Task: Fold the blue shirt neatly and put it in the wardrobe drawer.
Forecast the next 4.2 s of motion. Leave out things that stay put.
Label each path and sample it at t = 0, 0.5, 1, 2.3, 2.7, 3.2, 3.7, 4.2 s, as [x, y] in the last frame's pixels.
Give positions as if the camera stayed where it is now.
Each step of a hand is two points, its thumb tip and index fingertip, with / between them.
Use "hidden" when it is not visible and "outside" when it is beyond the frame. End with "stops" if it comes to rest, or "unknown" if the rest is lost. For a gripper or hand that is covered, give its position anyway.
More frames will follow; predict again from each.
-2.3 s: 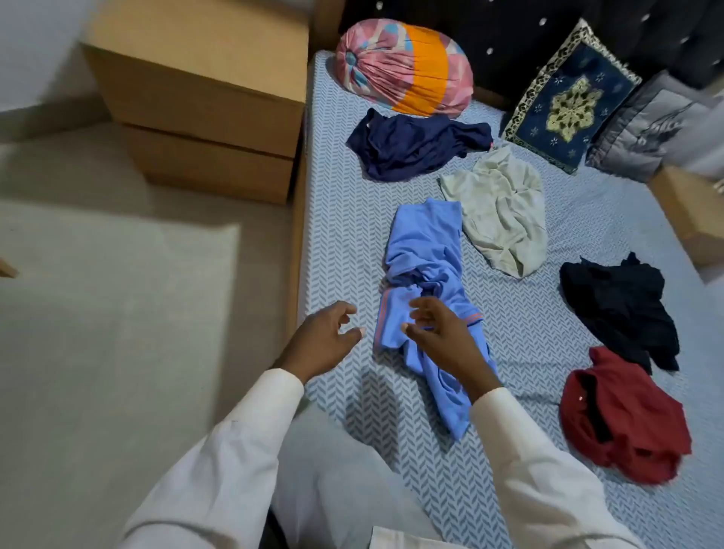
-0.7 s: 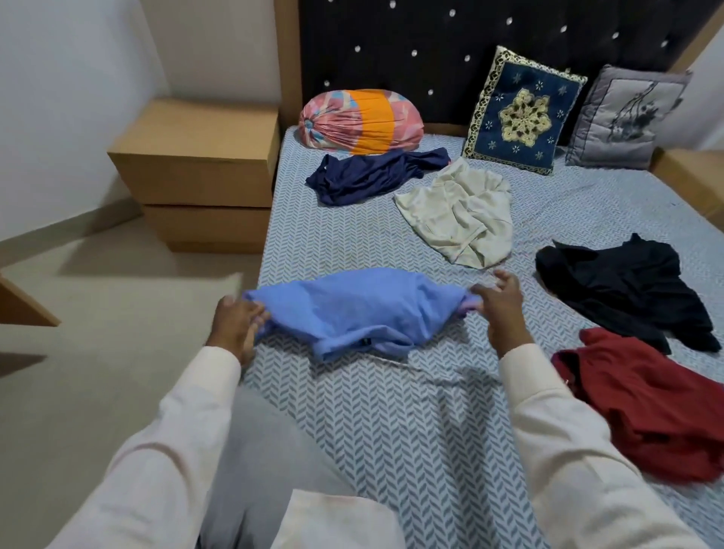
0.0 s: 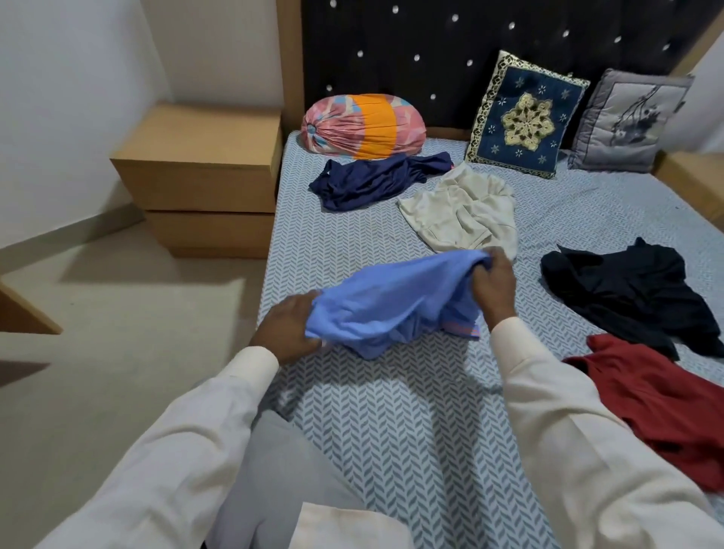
light blue polo shirt: [398, 301] [407, 314] [406, 307] [383, 355] [375, 357] [401, 346] [373, 360] [362, 352]
left hand: [320, 336]/[313, 302] [325, 362]/[331, 342] [354, 335]/[344, 326] [331, 366]/[318, 338] [299, 351]/[303, 355] [301, 320]/[310, 305] [310, 320]/[297, 328] [277, 299]/[280, 291]
right hand: [480, 267]/[477, 261] [360, 372]/[362, 337] [433, 222]/[419, 225] [409, 343]/[407, 331] [371, 344]/[369, 325] [332, 342]/[333, 326] [368, 321]/[366, 317] [396, 330]/[404, 319]

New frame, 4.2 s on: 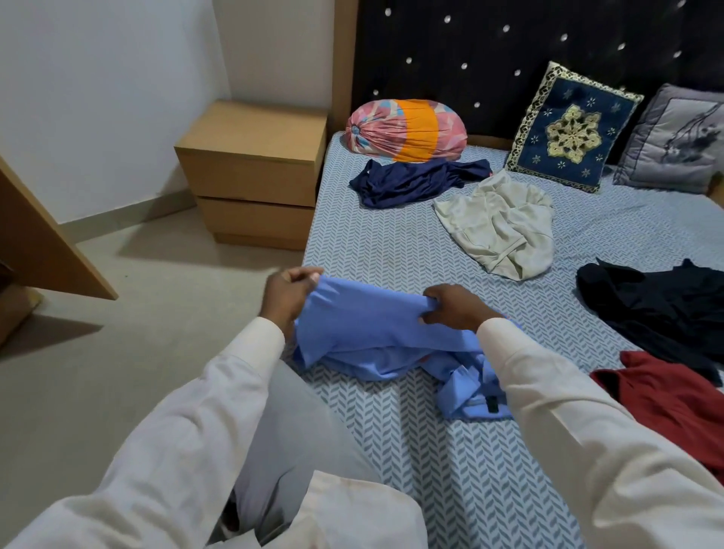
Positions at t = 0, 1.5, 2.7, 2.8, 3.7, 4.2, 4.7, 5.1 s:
light blue polo shirt: [390, 337] [397, 338] [424, 242] [418, 260] [413, 344] [411, 347] [420, 345] [425, 341]
left hand: [317, 278]/[320, 272] [307, 313]/[312, 312] [316, 289]/[318, 280] [310, 319]/[313, 311] [288, 398]/[288, 385] [375, 392]/[384, 352] [378, 397]/[376, 339] [411, 349]/[401, 316]
right hand: [425, 320]/[434, 311] [467, 390]/[471, 368] [506, 296]/[498, 284] [500, 331]/[493, 315] [499, 442]/[501, 428] [520, 416]/[524, 423] [564, 393]/[562, 398] [573, 381]/[576, 391]

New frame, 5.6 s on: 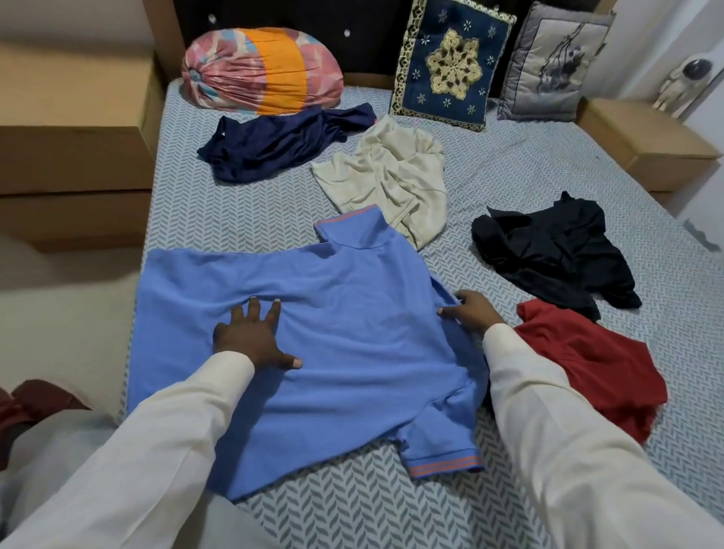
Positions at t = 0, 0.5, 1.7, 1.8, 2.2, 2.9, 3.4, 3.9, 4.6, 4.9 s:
light blue polo shirt: [317, 345] [321, 352] [323, 350] [324, 351] [325, 348] [314, 336] [312, 347] [317, 350] [317, 322] [315, 310]
left hand: [302, 363]/[275, 298] [283, 326]/[271, 286] [263, 295]/[252, 252] [267, 299]/[252, 252] [269, 297]/[241, 245] [317, 409]/[320, 374] [248, 495]/[261, 452] [166, 495]/[169, 465] [137, 395]/[121, 411] [116, 359]/[115, 363]
right hand: [443, 310]/[454, 310] [451, 287]/[456, 282] [404, 244]/[413, 236] [398, 251]/[408, 243] [413, 229]/[420, 219] [472, 338]/[475, 348] [466, 377]/[491, 368] [399, 447]/[395, 439] [383, 349]/[376, 347] [364, 328]/[357, 325]

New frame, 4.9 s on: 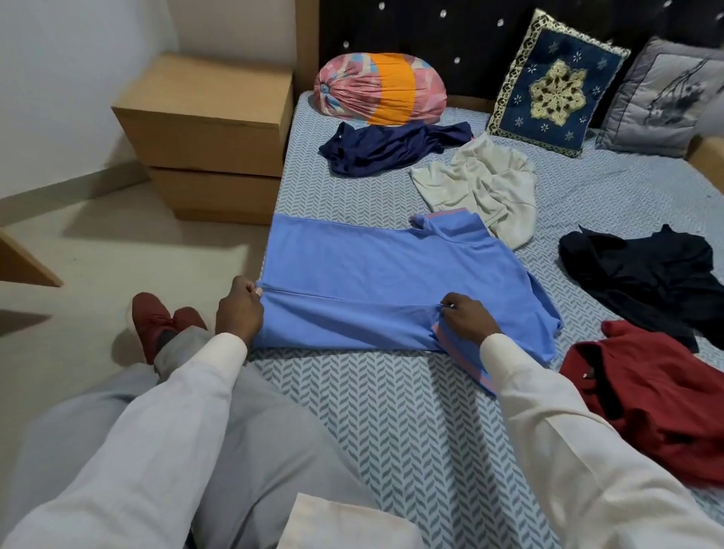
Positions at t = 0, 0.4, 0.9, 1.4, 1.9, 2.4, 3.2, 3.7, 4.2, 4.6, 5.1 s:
light blue polo shirt: [405, 289] [404, 290] [399, 289] [394, 288] [395, 291] [398, 294] [392, 300] [402, 305] [402, 307] [401, 308] [398, 312]
left hand: [255, 290]/[252, 294] [265, 293]/[256, 283] [359, 348]/[367, 311] [368, 351]/[363, 301] [354, 316]/[338, 293] [323, 271]/[313, 261] [276, 240]/[282, 240] [250, 295]/[262, 290] [315, 275]/[296, 253] [388, 308]/[376, 268] [389, 310]/[370, 270]
right hand: [449, 310]/[441, 308] [441, 298]/[451, 294] [476, 338]/[470, 330] [530, 336]/[541, 328] [465, 307]/[472, 307] [431, 269]/[431, 252] [456, 262]/[456, 256] [449, 300]/[452, 294] [429, 282]/[434, 266] [490, 276]/[507, 273] [478, 253]/[499, 253]

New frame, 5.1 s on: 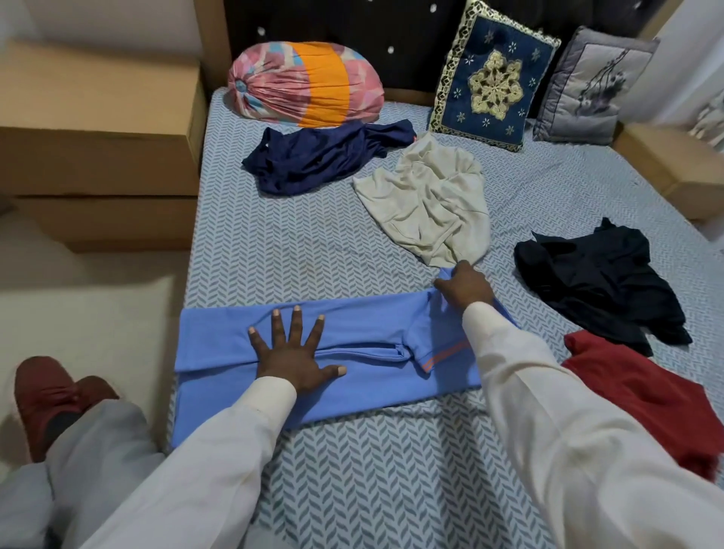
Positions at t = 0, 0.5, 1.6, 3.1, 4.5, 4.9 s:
light blue polo shirt: [356, 354] [356, 352] [352, 349] [366, 354] [345, 358] [325, 362]
left hand: [345, 366]/[318, 315] [346, 366]/[319, 315] [349, 373]/[312, 304] [187, 421]/[178, 427] [151, 419]/[138, 429] [173, 429]/[173, 414]
right hand: [437, 281]/[458, 276] [470, 312]/[489, 292] [506, 320]/[514, 323] [169, 355]/[207, 327] [165, 352]/[151, 312] [196, 356]/[198, 321]

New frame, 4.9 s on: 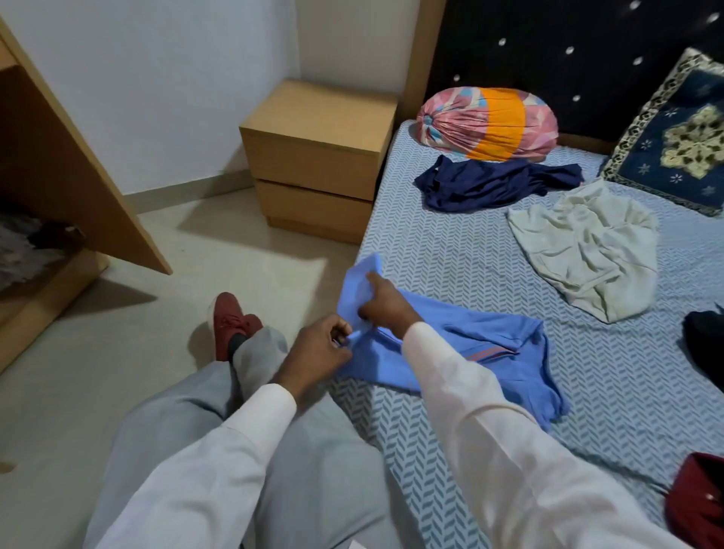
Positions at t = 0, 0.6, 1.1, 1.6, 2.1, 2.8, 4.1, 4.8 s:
light blue polo shirt: [458, 351] [482, 354] [477, 356] [413, 351] [410, 345] [461, 355] [435, 409] [435, 407]
left hand: [344, 351]/[348, 340] [423, 385]/[419, 357] [420, 374]/[421, 343] [329, 336]/[338, 314] [444, 441]/[447, 396] [413, 367]/[420, 358] [405, 332]/[393, 334] [395, 353]/[381, 365]
right hand: [363, 311]/[367, 287] [530, 352]/[527, 321] [527, 403]/[547, 359] [503, 354]/[498, 337] [499, 354]/[478, 342] [527, 335]/[524, 326] [498, 345]/[496, 356] [491, 364]/[506, 362]

